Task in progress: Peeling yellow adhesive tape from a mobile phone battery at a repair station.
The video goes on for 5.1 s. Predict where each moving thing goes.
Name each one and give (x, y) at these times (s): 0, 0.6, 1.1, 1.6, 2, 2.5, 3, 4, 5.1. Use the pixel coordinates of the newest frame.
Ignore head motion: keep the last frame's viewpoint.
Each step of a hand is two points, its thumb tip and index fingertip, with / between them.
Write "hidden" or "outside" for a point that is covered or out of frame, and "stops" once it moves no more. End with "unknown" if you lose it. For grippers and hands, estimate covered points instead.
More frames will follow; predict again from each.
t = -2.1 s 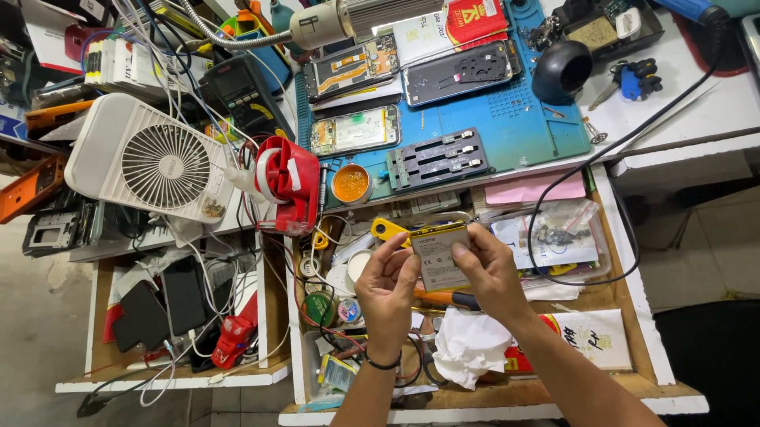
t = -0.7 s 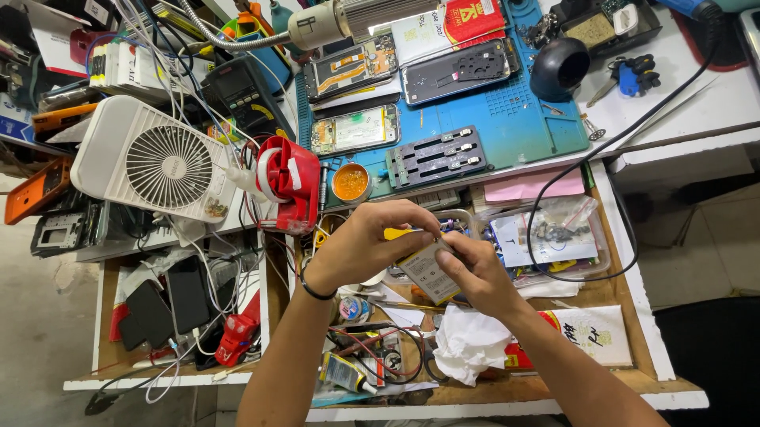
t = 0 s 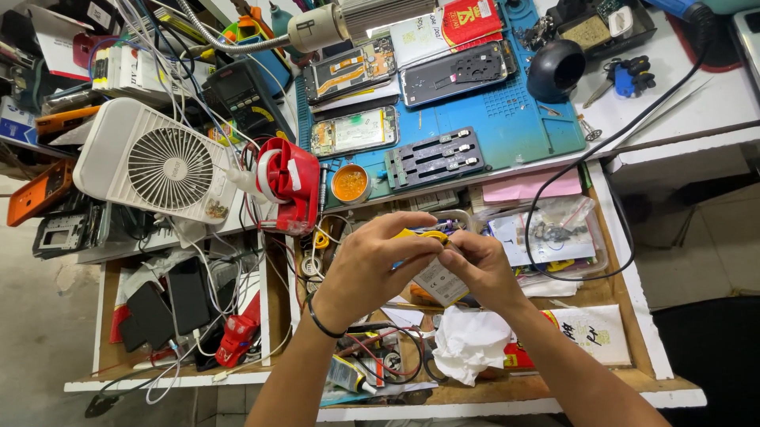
silver phone battery with yellow tape: (439, 276) (434, 283) (433, 283) (433, 281) (432, 286) (457, 281) (491, 269) (481, 275) (444, 235)
left hand: (426, 255)/(446, 245) (424, 253)/(432, 260) (427, 259)/(429, 260) (423, 255)/(425, 257) (422, 261)/(425, 261) (422, 274)/(437, 270) (445, 258)/(430, 211) (443, 254)/(443, 248) (426, 261)/(422, 252)
right hand: (440, 253)/(441, 266) (430, 264)/(438, 276) (430, 264)/(436, 276) (428, 259)/(435, 273) (429, 271)/(434, 281) (462, 253)/(460, 270) (460, 246)/(470, 269) (451, 243)/(449, 274) (441, 254)/(434, 233)

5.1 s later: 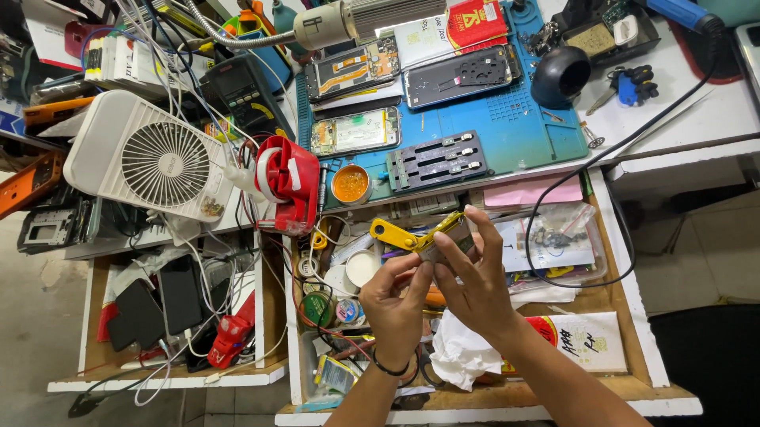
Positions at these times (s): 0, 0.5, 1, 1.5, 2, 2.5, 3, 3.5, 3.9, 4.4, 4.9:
silver phone battery with yellow tape: (446, 240) (452, 245) (472, 235) (460, 250) (461, 256) (474, 246) (470, 256) (462, 258) (461, 253) stops
left hand: (427, 266)/(423, 257) (435, 269)/(431, 258) (474, 269)/(474, 255) (431, 236)/(433, 228) (446, 236)/(449, 230) (462, 254)/(462, 248) (456, 231)/(469, 221) (446, 233)/(466, 223) (456, 239)/(459, 236) (463, 238)/(468, 228) (458, 243)/(463, 228)
right hand: (442, 259)/(436, 238) (432, 267)/(447, 235) (467, 256)/(470, 226) (480, 265)/(448, 214) (477, 273)/(445, 222) (496, 261)/(460, 216) (482, 272)/(449, 229) (475, 268)/(448, 234) (476, 263)/(452, 234) (472, 264)/(450, 240) (475, 255)/(452, 227)

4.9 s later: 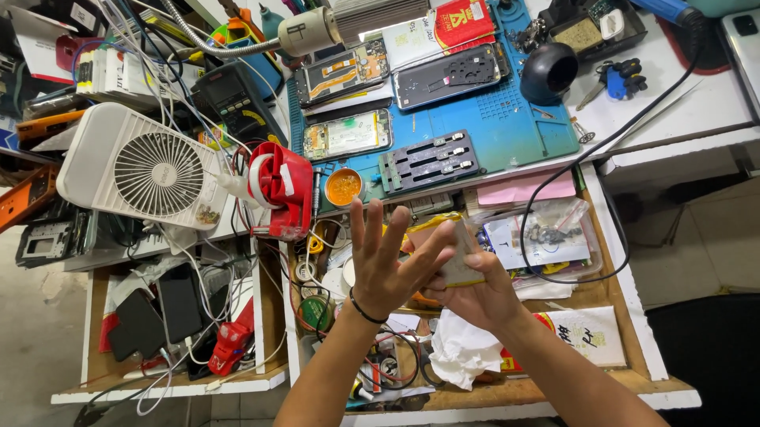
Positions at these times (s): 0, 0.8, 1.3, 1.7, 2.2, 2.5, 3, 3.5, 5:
silver phone battery with yellow tape: (452, 253) (460, 255) (459, 253) (459, 247) (456, 248) (457, 249) (446, 243) (446, 249) (429, 278)
left hand: (451, 243)/(454, 229) (438, 245)/(444, 229) (436, 253)/(432, 240) (423, 256)/(423, 242) (417, 243)/(406, 222) (414, 245)/(401, 221) (446, 263)/(436, 235) (449, 271)/(445, 245) (418, 252)/(426, 247)
right hand: (468, 255)/(444, 228) (481, 263)/(450, 233) (483, 265)/(454, 232) (481, 257)/(444, 214) (477, 259)/(440, 213) (477, 260)/(442, 210) (455, 270)/(438, 222) (448, 268)/(441, 232) (427, 262)/(422, 276)

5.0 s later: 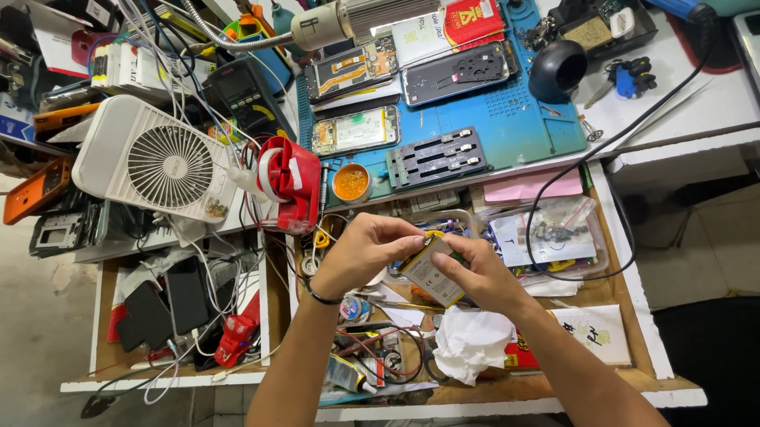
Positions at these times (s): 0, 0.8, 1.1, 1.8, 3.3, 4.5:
silver phone battery with yellow tape: (433, 272) (429, 274) (429, 274) (442, 265) (438, 253) (431, 253)
left hand: (423, 246)/(431, 241) (423, 249)/(427, 250) (421, 248)/(425, 249) (411, 232)/(421, 202) (427, 257)/(428, 262) (426, 243)/(435, 244)
right hand: (432, 255)/(427, 269) (431, 261)/(435, 275) (429, 263)/(432, 274) (454, 247)/(447, 257) (438, 259)/(425, 255) (434, 260)/(422, 254)

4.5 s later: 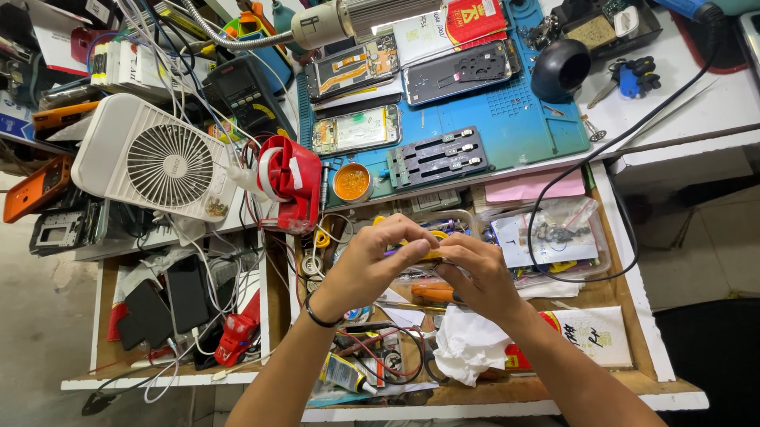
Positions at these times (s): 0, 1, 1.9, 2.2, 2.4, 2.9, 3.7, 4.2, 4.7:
silver phone battery with yellow tape: (432, 255) (437, 252) (499, 231) (505, 241) (510, 243) (528, 235) (540, 231) (540, 231) (550, 232)
yellow folding magnifier: (432, 236) (432, 236) (432, 236) (432, 236) (432, 236) (432, 236) (432, 236) (406, 249) (391, 270)
left hand: (427, 245)/(436, 246) (381, 238)/(392, 216) (408, 267)/(406, 274) (404, 265)/(410, 265) (375, 246)/(393, 237) (331, 253)/(326, 283) (410, 243)/(381, 258) (384, 249)/(394, 242) (375, 290)/(376, 265)
right hand: (435, 262)/(422, 255) (450, 251)/(437, 252) (520, 199)/(499, 213) (516, 203)/(500, 224) (516, 204)/(499, 227) (530, 201)/(507, 219) (554, 211)/(519, 213) (557, 213)/(519, 211) (564, 214)/(528, 212)

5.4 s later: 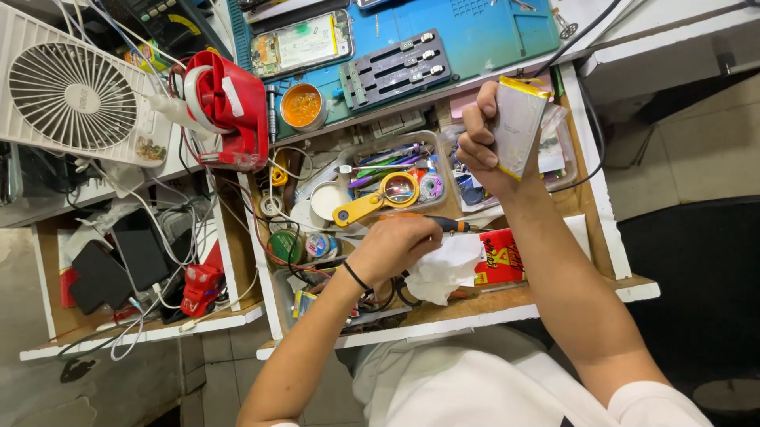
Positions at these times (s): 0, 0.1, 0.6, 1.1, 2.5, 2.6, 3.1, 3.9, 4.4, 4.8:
silver phone battery with yellow tape: (519, 127) (519, 127) (506, 152) (496, 174) (466, 176) (464, 180) (475, 176) (465, 219) (470, 205) (473, 197)
black-handled scissors: hidden hidden hidden (401, 253) (377, 161) (385, 173) (385, 184) (345, 195) (411, 234) (416, 219)
left hand: (439, 245)/(430, 245) (435, 232)/(450, 216) (397, 255)/(399, 254) (386, 244)/(386, 238) (375, 156)/(374, 139) (395, 158)/(388, 131) (369, 179)/(375, 154) (346, 217)/(342, 175) (426, 233)/(412, 193) (409, 228)/(408, 184)
right hand: (530, 100)/(496, 110) (530, 98)/(495, 108) (493, 112)/(473, 138) (461, 144)/(460, 169) (452, 146)/(399, 156) (454, 146)/(400, 156) (466, 142)/(440, 166) (447, 190)/(446, 207) (457, 177)/(451, 198) (455, 168)/(450, 191)

